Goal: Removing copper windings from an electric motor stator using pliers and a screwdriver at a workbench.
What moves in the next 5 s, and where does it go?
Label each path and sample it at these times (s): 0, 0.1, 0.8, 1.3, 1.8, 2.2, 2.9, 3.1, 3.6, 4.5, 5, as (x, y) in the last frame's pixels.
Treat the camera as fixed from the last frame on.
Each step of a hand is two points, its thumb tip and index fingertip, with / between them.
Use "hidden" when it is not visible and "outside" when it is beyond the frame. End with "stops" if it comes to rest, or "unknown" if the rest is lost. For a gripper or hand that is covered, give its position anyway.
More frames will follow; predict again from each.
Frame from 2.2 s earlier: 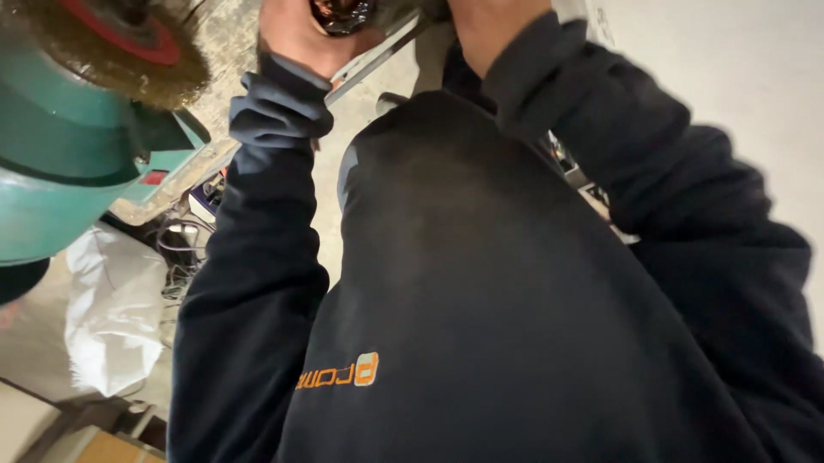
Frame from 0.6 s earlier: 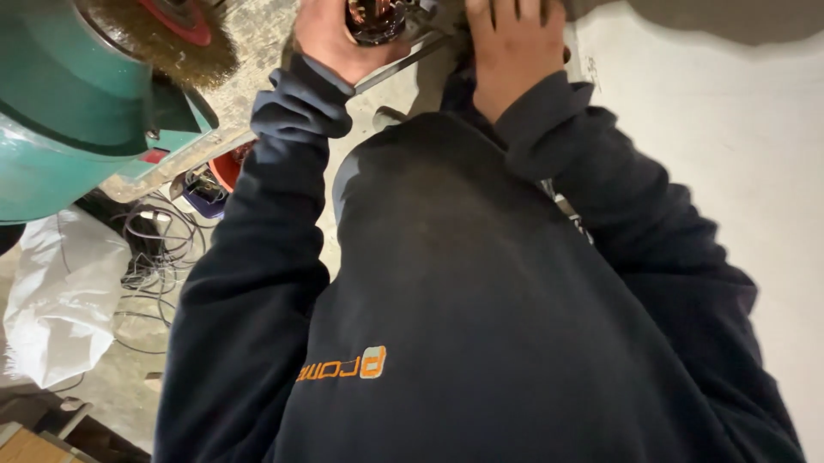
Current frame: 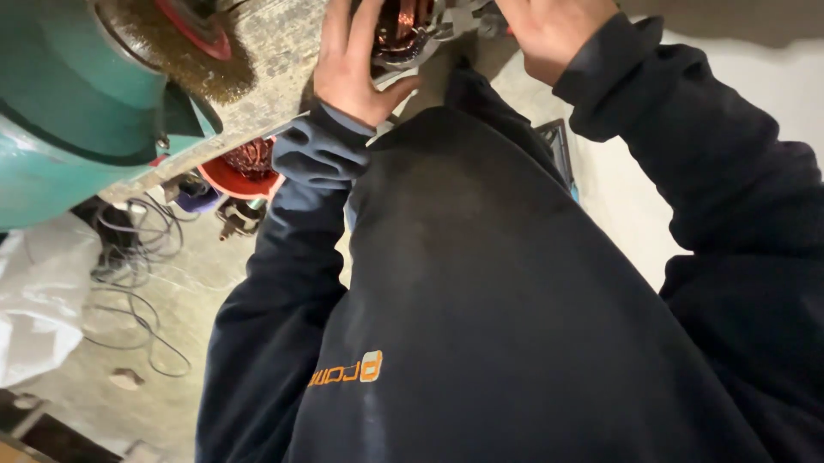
motor stator with copper windings: (404, 31) (405, 30) (406, 46) (395, 36) (375, 50) (395, 48) (400, 66) (380, 64) (375, 56) stops
red and black cutting pliers: (476, 18) (470, 19) (475, 57) (468, 42) outside outside stops
small white insulation sleeve: hidden hidden hidden hidden hidden hidden (426, 97) (420, 88) (384, 98) (396, 81) hidden
left hand: (414, 77)/outside (410, 80)/outside (417, 88)/(389, 1) (409, 76)/(370, 3) (427, 102)/(394, 92) (459, 80)/(431, 81) (398, 138)/(396, 139) (410, 130)/(397, 129) (374, 106)/(355, 86) (387, 94)/(376, 77) (406, 101)/(391, 87)
right hand: (533, 12)/(509, 1) (520, 6)/outside (496, 65)/(490, 27) (475, 62)/(487, 5) outside (376, 41)/(352, 22) (373, 40)/(375, 33) (374, 45)/(378, 37) (404, 98)/(412, 108) (406, 79)/(412, 111) (538, 41)/(516, 64)

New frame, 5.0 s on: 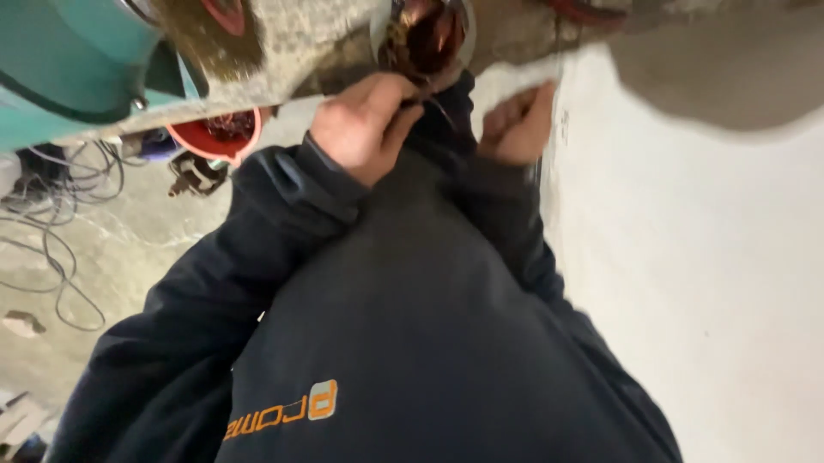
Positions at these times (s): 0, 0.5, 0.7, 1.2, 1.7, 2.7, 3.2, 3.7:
motor stator with copper windings: (425, 39) (425, 39) (425, 39) (425, 39) (425, 39) (425, 39) (239, 66) (252, 49)
dark curved bundle of copper wire: hidden hidden hidden hidden hidden (276, 118) (238, 118) (281, 91)
left hand: (415, 100)/(404, 83) (426, 111)/(404, 87) (402, 187)/(397, 157) (326, 186)/(315, 170) (164, 164)/(148, 171) (247, 109)/(212, 11) (262, 110)/(245, 24) (279, 85)/(233, 7)
right hand: (536, 78)/(512, 93) (491, 135)/(487, 131) (447, 220)/(429, 209) (321, 207)/(285, 181) (329, 200)/(313, 182) (331, 141)/(321, 121) (269, 129)/(221, 102) (252, 108)/(289, 112)

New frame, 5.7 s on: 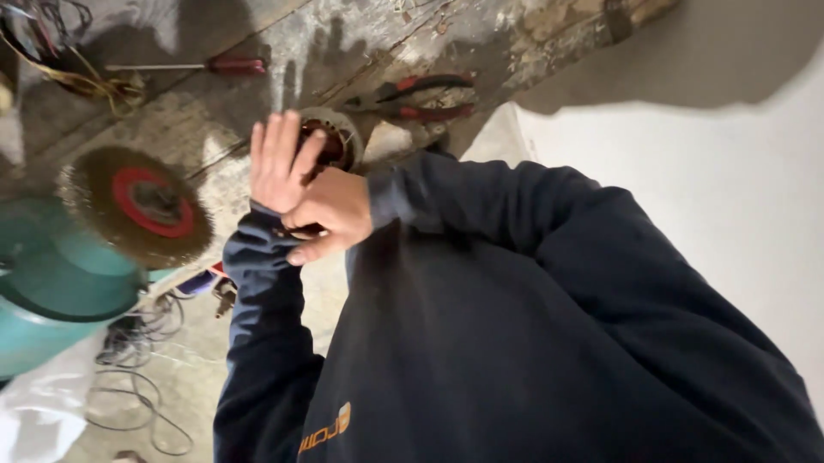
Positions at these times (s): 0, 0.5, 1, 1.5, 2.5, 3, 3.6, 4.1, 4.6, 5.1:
motor stator with copper windings: (327, 140) (321, 139) (252, 175) (255, 195) (259, 171) (270, 162) (283, 170) (280, 173) (279, 179) (285, 182)
red and black cutting pliers: (412, 99) (412, 99) (380, 103) (443, 130) (382, 118) (373, 121) (395, 162) (417, 190) (403, 190) (408, 179)
dark curved bundle of copper wire: (304, 233) (311, 215) (191, 274) (191, 274) (191, 274) (191, 274) (191, 274) (316, 162) (294, 156) (310, 155)
left hand: (324, 160)/(318, 129) (332, 155)/(309, 130) (301, 185)/(253, 149) (291, 208)/(263, 140) (294, 182)/(259, 139) (302, 161)/(280, 147) (312, 179)/(279, 141) (322, 194)/(283, 160) stops
right hand: (303, 259)/(309, 231) (309, 228)/(315, 212) (381, 143)/(363, 91) (418, 199)/(392, 172) (371, 160)/(342, 117) (346, 167)/(338, 123) (369, 192)/(360, 155) (403, 207)/(408, 195) (382, 215)/(354, 170) (386, 191)/(376, 153)

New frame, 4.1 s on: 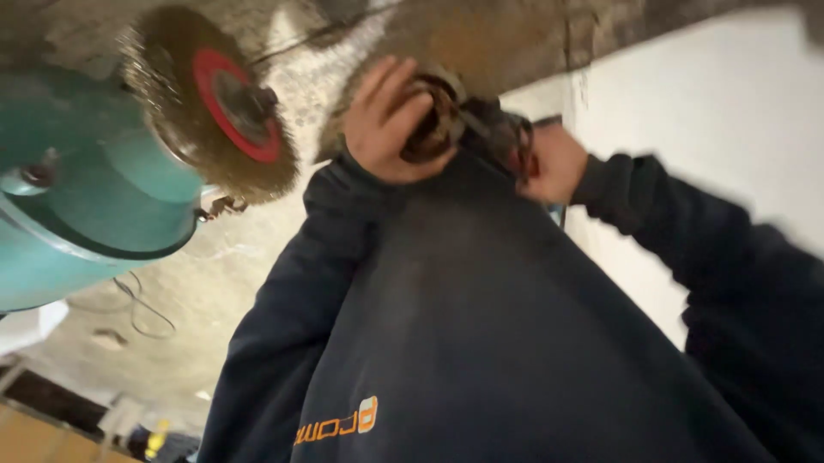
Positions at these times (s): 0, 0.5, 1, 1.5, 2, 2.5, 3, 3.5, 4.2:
motor stator with copper windings: (429, 116) (424, 121) (428, 125) (421, 133) (425, 135) (425, 129) (427, 129) (401, 96) (401, 96)
red and black cutting pliers: (505, 139) (505, 151) (506, 143) (497, 146) (504, 139) (511, 139) (486, 154) (499, 183) (471, 132)
dark curved bundle of copper wire: (505, 125) (525, 129) (514, 119) (515, 73) (495, 65) (478, 67) (515, 74) (514, 154) (259, 217)
left hand: (446, 143)/(424, 93) (446, 141)/(422, 99) (446, 145)/(424, 99) (443, 146)/(417, 111) (447, 150)/(416, 118) (445, 140)/(415, 110) (444, 145)/(416, 110) (451, 240)/(450, 224) (276, 224)/(272, 211)
right hand: (518, 173)/(525, 159) (507, 185)/(493, 121) (520, 156)/(527, 106) (503, 197)/(481, 130) (516, 163)/(498, 108) (515, 151)/(532, 99) (481, 172)/(486, 122) (503, 200)/(484, 164) (498, 151)/(456, 125)

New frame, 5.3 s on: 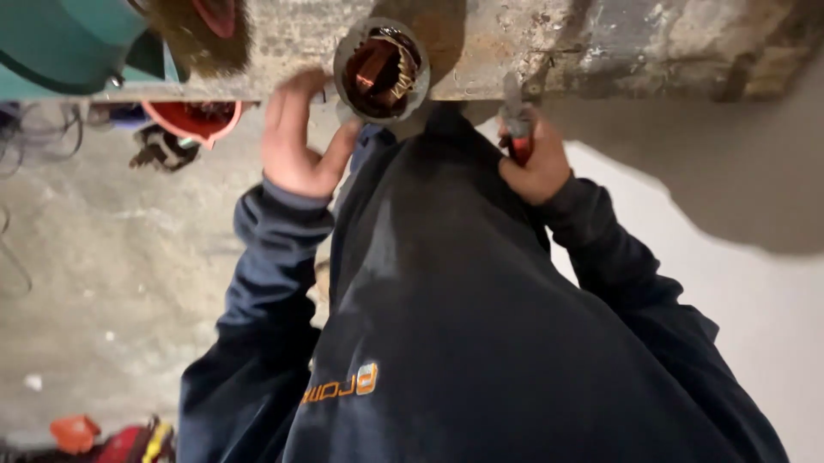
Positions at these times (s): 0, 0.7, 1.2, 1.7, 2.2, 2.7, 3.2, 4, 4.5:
motor stator with copper windings: (382, 71) (404, 86) (448, 64) (443, 67) (451, 56) (454, 52) (459, 65) stops
red and black cutting pliers: (516, 126) (506, 111) (511, 118) (495, 124) (492, 122) (495, 111) (513, 122) (522, 105) (489, 110)
left hand: (354, 123)/(323, 76) (407, 114)/(388, 46) (451, 95)/(446, 25) (443, 58)/(433, 21) (447, 43)/(445, 23) (446, 35)/(446, 18) (454, 51)/(450, 27) (443, 41)/(433, 20) (445, 43)/(437, 26)
right hand: (504, 162)/(505, 120) (532, 129)/(528, 75) (507, 142)/(541, 97) (494, 153)/(508, 118) (470, 171)/(471, 126) (492, 135)/(506, 104) (495, 134)/(525, 101) (516, 118)/(542, 78) (479, 131)/(503, 92)

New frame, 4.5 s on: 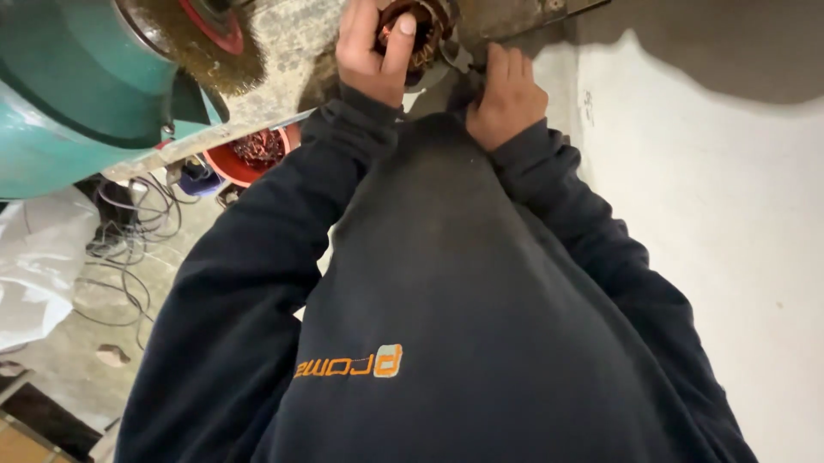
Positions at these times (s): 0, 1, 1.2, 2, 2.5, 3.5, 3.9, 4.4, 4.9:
motor stator with copper windings: (415, 36) (455, 15) outside (506, 72) (517, 71) hidden hidden (490, 67) (537, 21)
red and black cutting pliers: (469, 71) (536, 75) (600, 6) outside stops
thin scrap of winding wire: hidden hidden hidden (524, 47) (543, 85) hidden hidden hidden hidden
left hand: (402, 17)/(392, 3) (450, 35)/outside (505, 37)/(502, 11) (454, 93)/(447, 82) (477, 43)/(475, 33) (505, 39)/(499, 22) (483, 36)/(477, 22) (332, 182)/(336, 176) (391, 101)/(390, 91)
right hand: (480, 96)/(491, 47) (526, 109)/(547, 54) (587, 54)/outside (559, 93)/(534, 75) (546, 105)/(547, 79) (542, 140)/(521, 121) (466, 128)/(471, 97) (498, 65)/(486, 25) outside

